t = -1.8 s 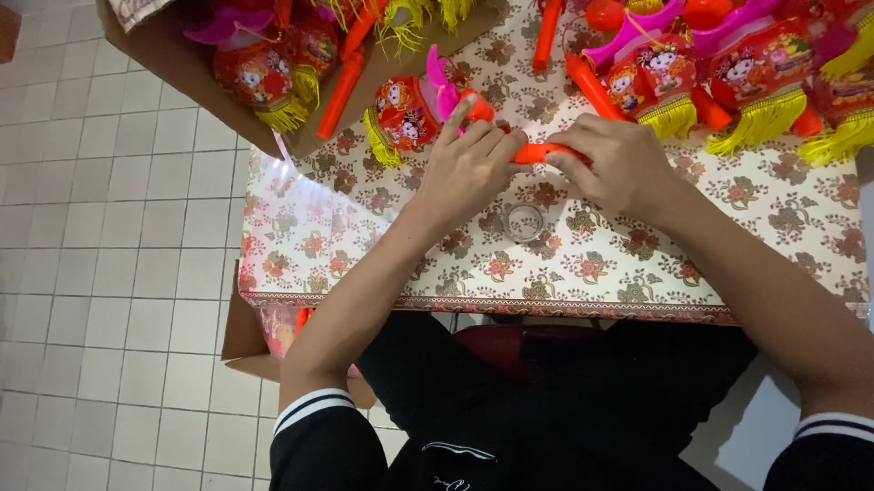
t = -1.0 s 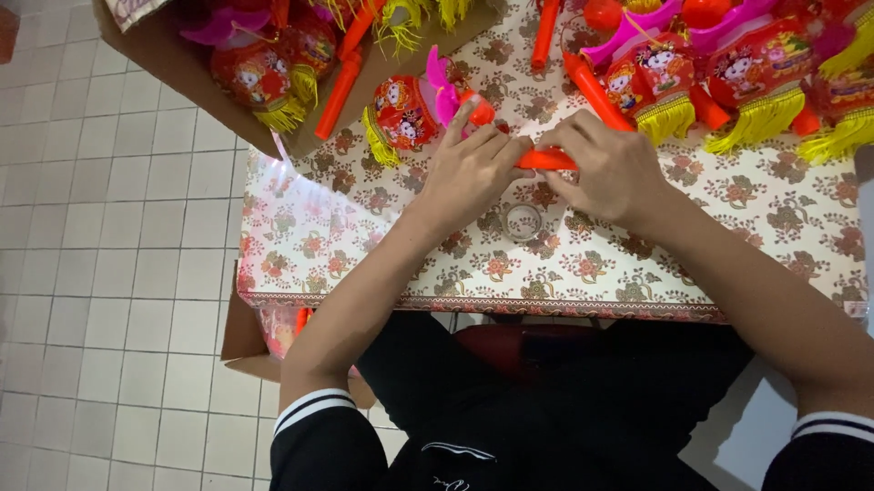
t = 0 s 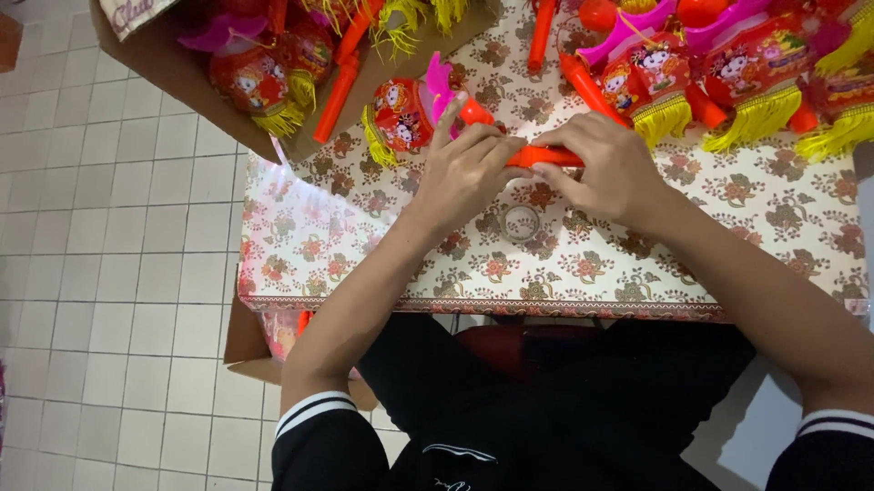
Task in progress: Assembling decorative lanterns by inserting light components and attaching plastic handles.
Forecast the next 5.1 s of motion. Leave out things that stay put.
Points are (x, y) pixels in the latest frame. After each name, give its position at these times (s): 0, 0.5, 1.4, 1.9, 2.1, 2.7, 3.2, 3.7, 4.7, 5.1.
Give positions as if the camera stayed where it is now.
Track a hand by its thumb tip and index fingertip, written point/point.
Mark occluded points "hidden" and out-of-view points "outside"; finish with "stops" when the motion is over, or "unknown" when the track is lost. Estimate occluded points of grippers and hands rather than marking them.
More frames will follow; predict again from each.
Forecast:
orange-red plastic handle tube: (557, 157) (556, 153) (548, 158) (556, 178) (549, 203) (568, 174) (563, 182) (573, 164) (570, 169) (552, 151)
left hand: (537, 174)/(525, 143) (531, 167)/(524, 138) (528, 159)/(515, 146) (508, 144)/(505, 138) (510, 143)/(506, 135) (509, 144)/(508, 139) (513, 147)/(512, 141) (520, 152)/(519, 132) (542, 186)/(539, 162) (528, 164)/(523, 136)
right hand: (535, 167)/(537, 145) (542, 157)/(544, 141) (534, 168)/(536, 149) (539, 190)/(534, 175) (533, 214)/(537, 202) (540, 211)/(541, 187) (530, 214)/(525, 211) (539, 204)/(532, 191) (552, 178)/(552, 164) (553, 163)/(548, 140)

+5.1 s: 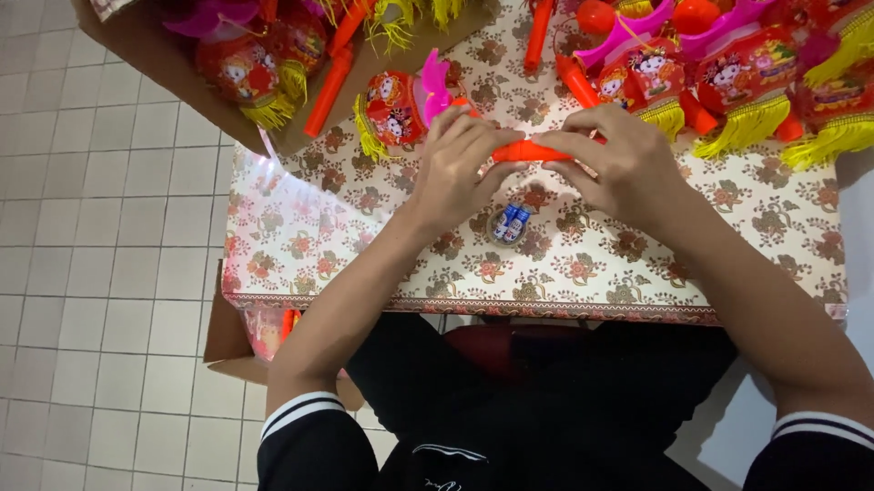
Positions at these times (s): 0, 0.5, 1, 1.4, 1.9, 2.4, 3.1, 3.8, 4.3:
red lantern with pink roof and yellow fringe: (397, 108) (397, 108) (397, 108) (397, 108) (397, 108) (408, 105) (478, 121) (509, 124) (493, 119)
orange-red plastic handle tube: (549, 151) (555, 148) (558, 153) (554, 160) (549, 175) (586, 115) (579, 124) (594, 155) (594, 155)
left hand: (524, 164)/(520, 135) (522, 161)/(521, 131) (525, 163)/(521, 134) (531, 170)/(524, 144) (538, 188)/(531, 155) (402, 95)/(397, 31) (482, 121)/(425, 69) (513, 145)/(486, 90) (485, 134)/(455, 77)
right hand: (549, 164)/(544, 140) (556, 151)/(558, 137) (567, 143)/(576, 165) (562, 148)/(563, 181) (555, 157)/(541, 189) (562, 130)/(565, 109) (557, 153)/(566, 81) (546, 154)/(549, 144) (514, 201)/(523, 212)

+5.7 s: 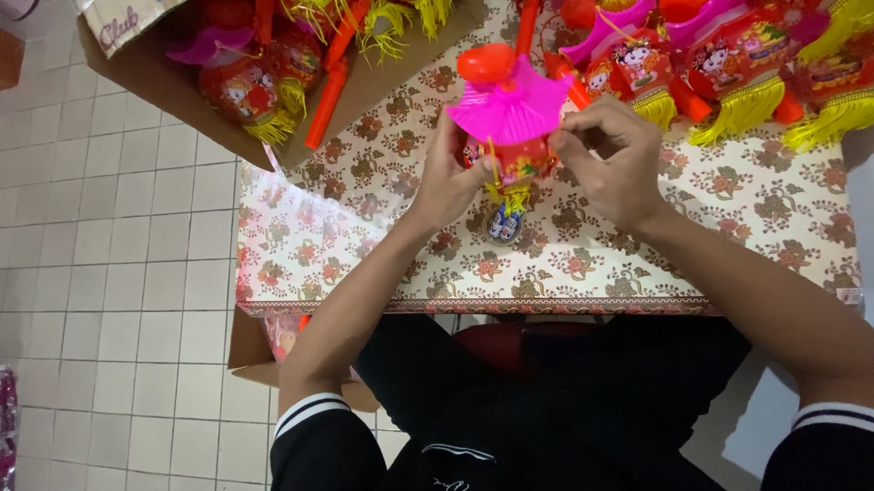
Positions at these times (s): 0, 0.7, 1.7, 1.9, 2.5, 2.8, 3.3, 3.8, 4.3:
red lantern with pink roof and yellow fringe: (509, 134) (485, 125) (490, 156) (488, 154) (454, 161) (468, 169) (470, 126) (477, 119) (458, 111)
left hand: (502, 164)/(489, 102) (432, 147)/(441, 75) (418, 134)/(466, 111) (413, 128)/(462, 100) (413, 124)/(471, 96) (409, 129)/(472, 97) (395, 147)/(449, 94) (466, 176)/(432, 87) (423, 154)/(430, 91)
right hand: (554, 137)/(560, 138) (538, 162)/(535, 169) (553, 156)/(546, 149) (552, 167)/(541, 149) (523, 187)/(531, 191) (529, 162)/(536, 149) (524, 187)/(528, 177) (529, 169)/(517, 147) (538, 159)/(529, 152)

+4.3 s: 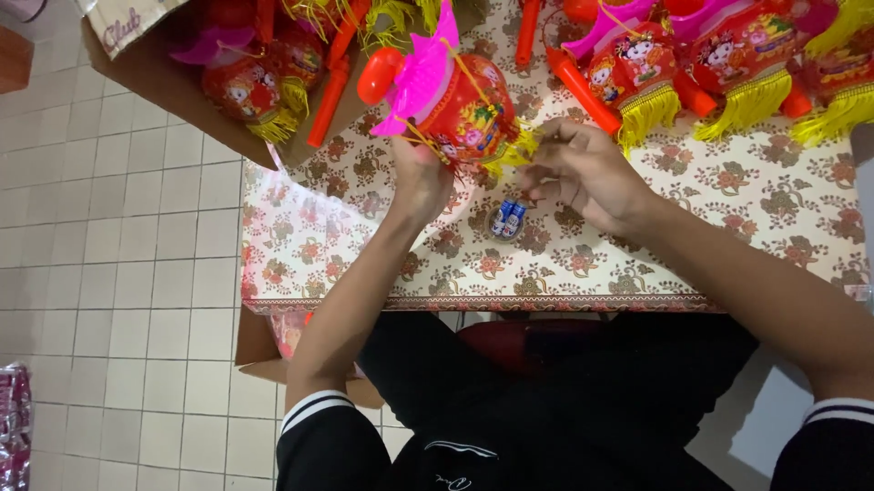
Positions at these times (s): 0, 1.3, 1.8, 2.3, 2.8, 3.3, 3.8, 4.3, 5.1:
red lantern with pink roof and yellow fringe: (459, 106) (460, 114) (466, 120) (463, 123) (461, 123) (475, 138) (457, 117) (466, 121) (448, 138)
left hand: (424, 150)/(431, 86) (411, 159)/(433, 96) (390, 167)/(421, 105) (390, 171)/(431, 95) (390, 175)/(436, 102) (408, 161)/(445, 103) (399, 126)/(437, 105) (426, 162)/(436, 95) (379, 123)/(418, 90)
right hand: (540, 154)/(531, 147) (532, 165)/(531, 153) (535, 164)/(524, 154) (526, 189)/(519, 179) (531, 191)/(529, 182) (524, 210)/(525, 191) (515, 202)/(513, 216) (524, 189)/(512, 210) (526, 162)/(527, 149)

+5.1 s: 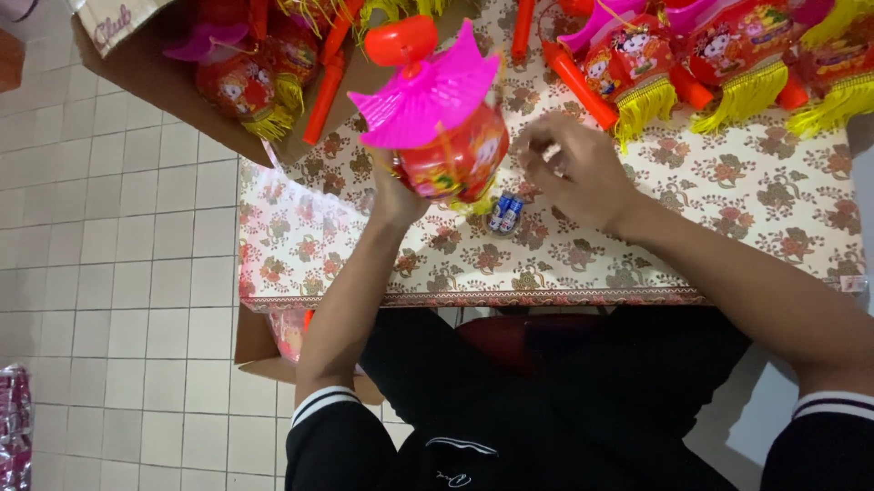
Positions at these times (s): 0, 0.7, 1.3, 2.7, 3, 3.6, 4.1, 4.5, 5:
red lantern with pink roof and yellow fringe: (445, 136) (448, 120) outside (683, 7) stops
orange-red plastic handle tube: hidden (526, 148) outside hidden hidden hidden hidden hidden hidden
red lantern with pink roof and yellow fringe: (235, 82) (235, 82) (235, 82) (251, 66) (259, 72) (334, 142) (478, 42) (472, 46) (461, 72)
orange-red plastic handle tube: hidden hidden hidden hidden hidden (230, 160) (401, 152) (424, 153) (466, 151)
left hand: (375, 122)/(414, 89) (414, 81)/(484, 45) outside (286, 78)/(222, 52) (283, 84)/(204, 61) (300, 171)/(282, 118) (406, 157)/(412, 162) (431, 169)/(419, 186) (469, 165)/(466, 144)
right hand: (524, 160)/(525, 147) (538, 144)/(515, 120) outside (432, 130)/(436, 115) (391, 137)/(403, 124) (349, 189)/(344, 87) (528, 3)/(494, 17) (513, 39)/outside (483, 156)/(485, 128)

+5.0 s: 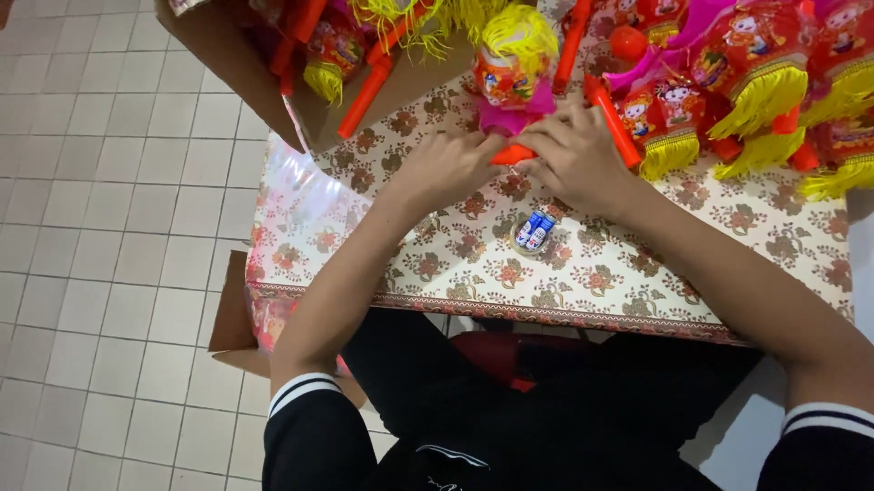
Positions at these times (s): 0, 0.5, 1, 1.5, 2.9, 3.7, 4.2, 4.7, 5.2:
pair of blue and white batteries: (534, 232) (534, 232) (534, 232) (534, 232) (534, 232) (534, 232) (534, 232) (531, 232) (530, 208)
orange-red plastic handle tube: (500, 157) (504, 166) (496, 156) (494, 159) (497, 170) (484, 156) (475, 133) (502, 147) (508, 155)
left hand: (502, 170)/(500, 150) (496, 174)/(490, 175) (505, 163)/(494, 151) (506, 169)/(501, 147) (501, 161)/(487, 186) (497, 163)/(500, 165) (489, 139)/(488, 147) (513, 160)/(520, 147) (518, 167)/(517, 155)
right hand: (516, 164)/(519, 138) (516, 171)/(522, 152) (520, 159)/(530, 152) (517, 161)/(528, 152) (523, 154)/(532, 158) (512, 159)/(514, 155) (513, 176)/(511, 175) (531, 227)/(527, 201) (540, 203)/(536, 185)

